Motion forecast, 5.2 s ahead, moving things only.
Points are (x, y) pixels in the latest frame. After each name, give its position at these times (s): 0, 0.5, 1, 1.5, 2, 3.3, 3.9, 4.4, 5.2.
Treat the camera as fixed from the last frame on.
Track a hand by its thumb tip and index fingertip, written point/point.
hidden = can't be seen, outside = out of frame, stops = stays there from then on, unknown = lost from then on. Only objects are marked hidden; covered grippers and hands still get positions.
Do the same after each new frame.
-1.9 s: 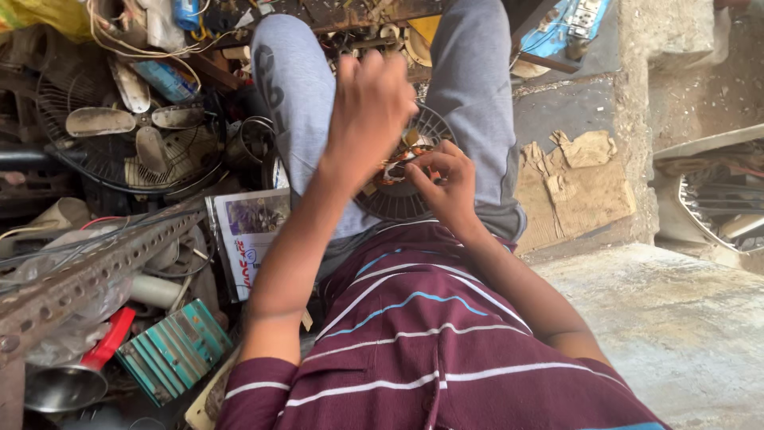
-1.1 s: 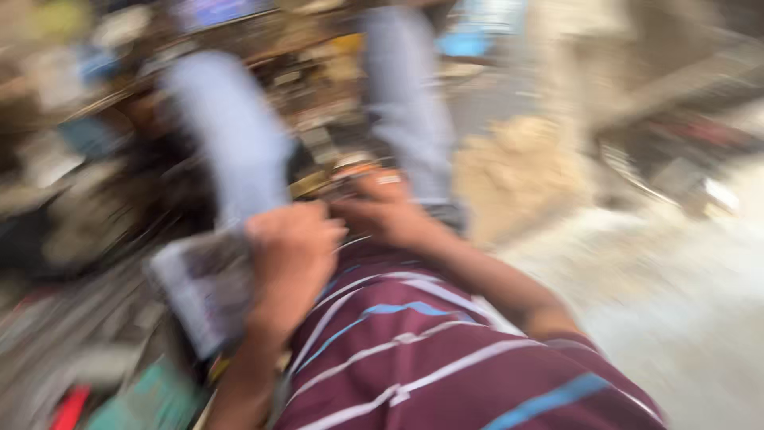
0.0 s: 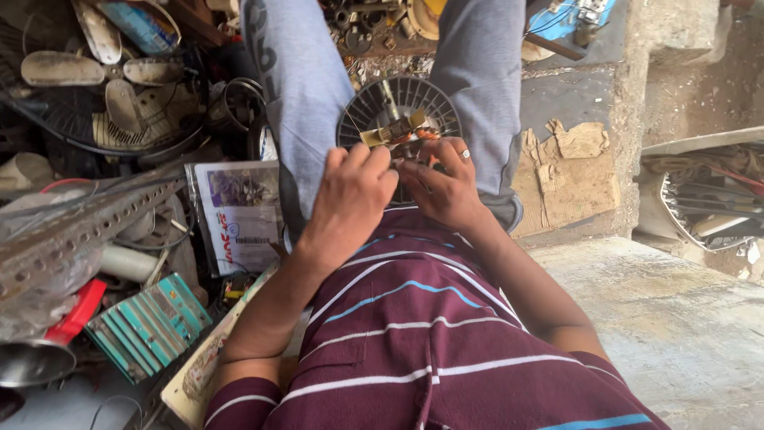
motor stator with copper coils and yellow insulation: (400, 136) (429, 141) (404, 145) (397, 146) (417, 140) (401, 143) (400, 142) (398, 144) (423, 142)
thin copper wire: hidden hidden hidden hidden hidden hidden (312, 148) (317, 142) (324, 131)
left hand: (395, 180)/(391, 184) (424, 145)/(414, 148) (422, 73)/(410, 78) (372, 144)/(362, 142) (413, 139)/(409, 135) (386, 63)/(371, 65) (394, 204)/(393, 206) (365, 63)/(354, 72) (414, 161)/(406, 171)
right hand: (406, 183)/(407, 171) (412, 158)/(422, 143) (412, 159)/(419, 157) (416, 88)/(398, 120) (410, 160)/(417, 154) (432, 121)/(428, 118) (409, 195)/(406, 179) (426, 95)/(403, 116) (406, 179)/(414, 165)

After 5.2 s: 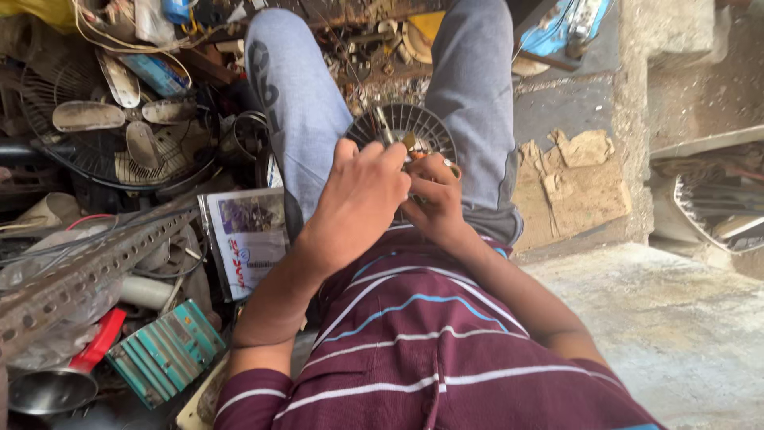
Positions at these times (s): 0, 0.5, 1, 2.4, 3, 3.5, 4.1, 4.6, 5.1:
motor stator with copper coils and yellow insulation: (412, 158) (390, 159) (387, 163) (387, 167) (390, 161) stops
thin copper wire: (313, 155) hidden hidden hidden hidden hidden hidden hidden (299, 167)
left hand: (401, 178)/(394, 187) (386, 120)/(375, 112) (343, 132)/(329, 135) (386, 115)/(374, 109) (385, 216)/(381, 221) (396, 106)/(386, 99) (392, 216)/(388, 209) (394, 91)/(386, 92) (385, 198)/(384, 204)
right hand: (399, 194)/(404, 180) (413, 182)/(402, 172) (412, 100)/(390, 136) (407, 150)/(416, 134) (399, 188)/(395, 177) (410, 166)/(415, 166) (409, 147)/(405, 148) (403, 168)/(410, 162) (419, 112)/(404, 128)

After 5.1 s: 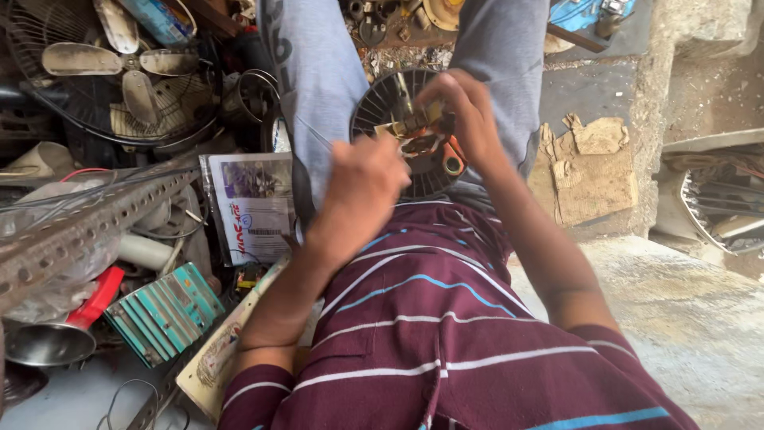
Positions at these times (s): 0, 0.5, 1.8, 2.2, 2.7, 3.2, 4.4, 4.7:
motor stator with copper coils and yellow insulation: (412, 135) (420, 133) (412, 135) (411, 132) (413, 132) (412, 132) (413, 130) (439, 127)
left hand: (405, 174)/(402, 180) (432, 51)/(421, 64) (388, 73)/(372, 70) (423, 209)/(416, 206) (411, 69)/(400, 60) (418, 186)/(419, 187) (417, 193)/(415, 194) (437, 89)/(426, 89)
right hand: (447, 84)/(428, 100) (427, 146)/(435, 140) (444, 83)/(419, 108) (429, 146)/(421, 129) (442, 121)/(445, 120) (448, 105)/(436, 99) (424, 163)/(415, 154) (428, 143)/(432, 136)

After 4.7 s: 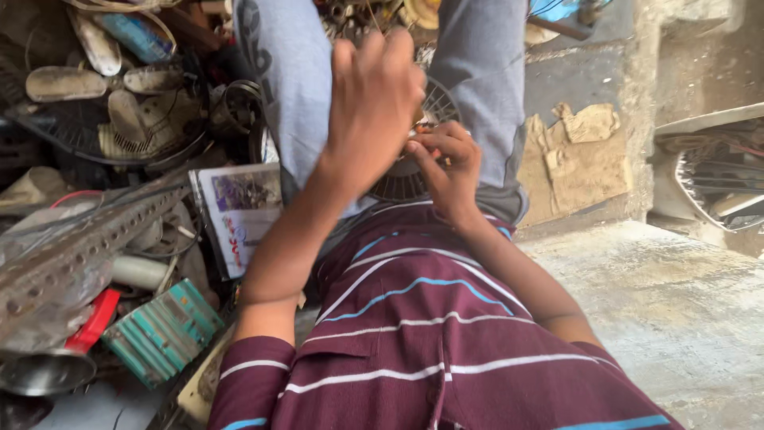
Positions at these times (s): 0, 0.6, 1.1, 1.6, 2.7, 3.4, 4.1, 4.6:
motor stator with copper coils and yellow insulation: (420, 129) (397, 141) (415, 128) (395, 140) (393, 137) (423, 128) (393, 135) (395, 135)
left hand: (415, 92)/(403, 92) (355, 124)/(344, 135) (397, 143)/(396, 146) (355, 80)/(344, 90) (336, 85)/(327, 104) (405, 126)/(405, 122) (411, 74)/(401, 64) (388, 80)/(376, 74)
right hand: (411, 146)/(415, 138) (417, 73)/(398, 119) (413, 162)/(414, 154) (418, 74)/(400, 110) (414, 65)/(396, 104) (416, 150)/(422, 140) (407, 137)/(416, 138) (408, 139)/(418, 141)

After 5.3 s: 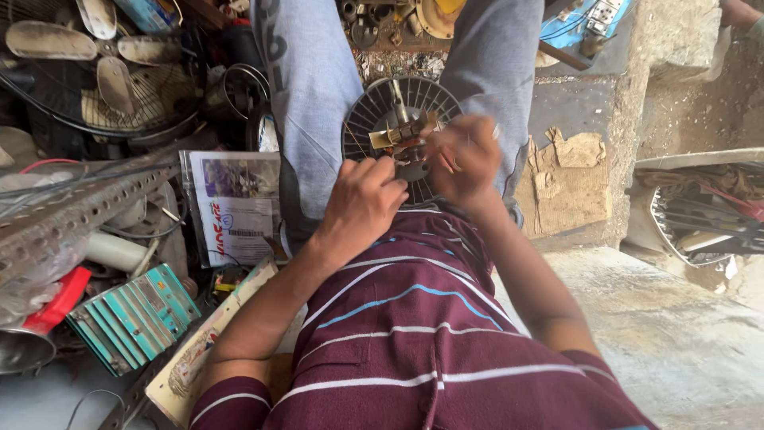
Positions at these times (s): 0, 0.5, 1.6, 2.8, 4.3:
motor stator with copper coils and yellow insulation: (401, 141) (407, 138) (411, 157) (407, 141) (414, 142)
thin copper wire: (353, 135) (355, 133) (294, 133) (302, 58) hidden
left hand: (407, 200)/(405, 190) (408, 180)/(403, 179) (405, 171)/(412, 170) (415, 171)/(408, 176) (371, 103)/(353, 111)
right hand: (428, 140)/(435, 127) (419, 142)/(415, 133) (421, 149)/(429, 136) (415, 145)/(431, 120) (446, 71)/(413, 116)

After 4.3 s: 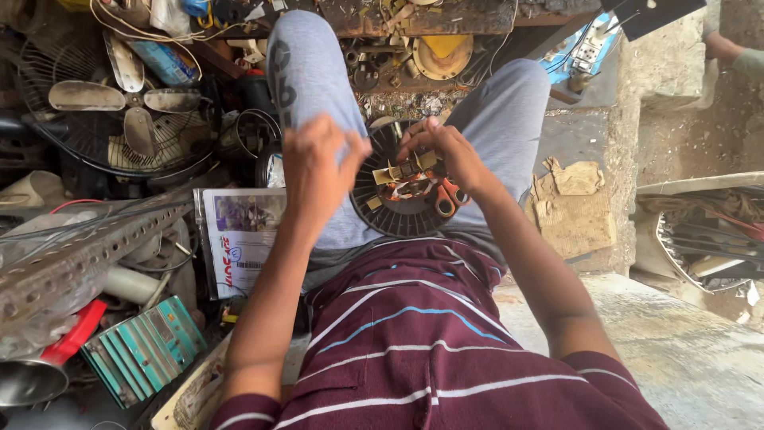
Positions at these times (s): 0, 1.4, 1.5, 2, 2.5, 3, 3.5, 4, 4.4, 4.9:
motor stator with copper coils and yellow insulation: (407, 178) (407, 167) (431, 171) (405, 176) (407, 173) (405, 180) (405, 173) (404, 177) (404, 168) (407, 172)
thin copper wire: hidden (364, 153) (322, 174) (320, 174) (319, 173) (341, 176) (361, 180) (338, 173) (319, 167) hidden
left hand: (365, 144)/(349, 152) (403, 204)/(402, 205) (419, 169)/(412, 170) (396, 121)/(387, 117) (394, 228)/(392, 231) (393, 106)/(382, 106) (406, 230)/(403, 224) (401, 102)/(391, 101) (401, 224)/(393, 230) (406, 222)/(399, 231)
right hand: (433, 114)/(406, 154) (412, 213)/(415, 200) (413, 204)/(423, 197) (436, 135)/(411, 152) (412, 211)/(408, 203) (438, 155)/(424, 155) (414, 213)/(408, 206) (433, 162)/(435, 146) (440, 139)/(434, 129) (412, 215)/(408, 202)

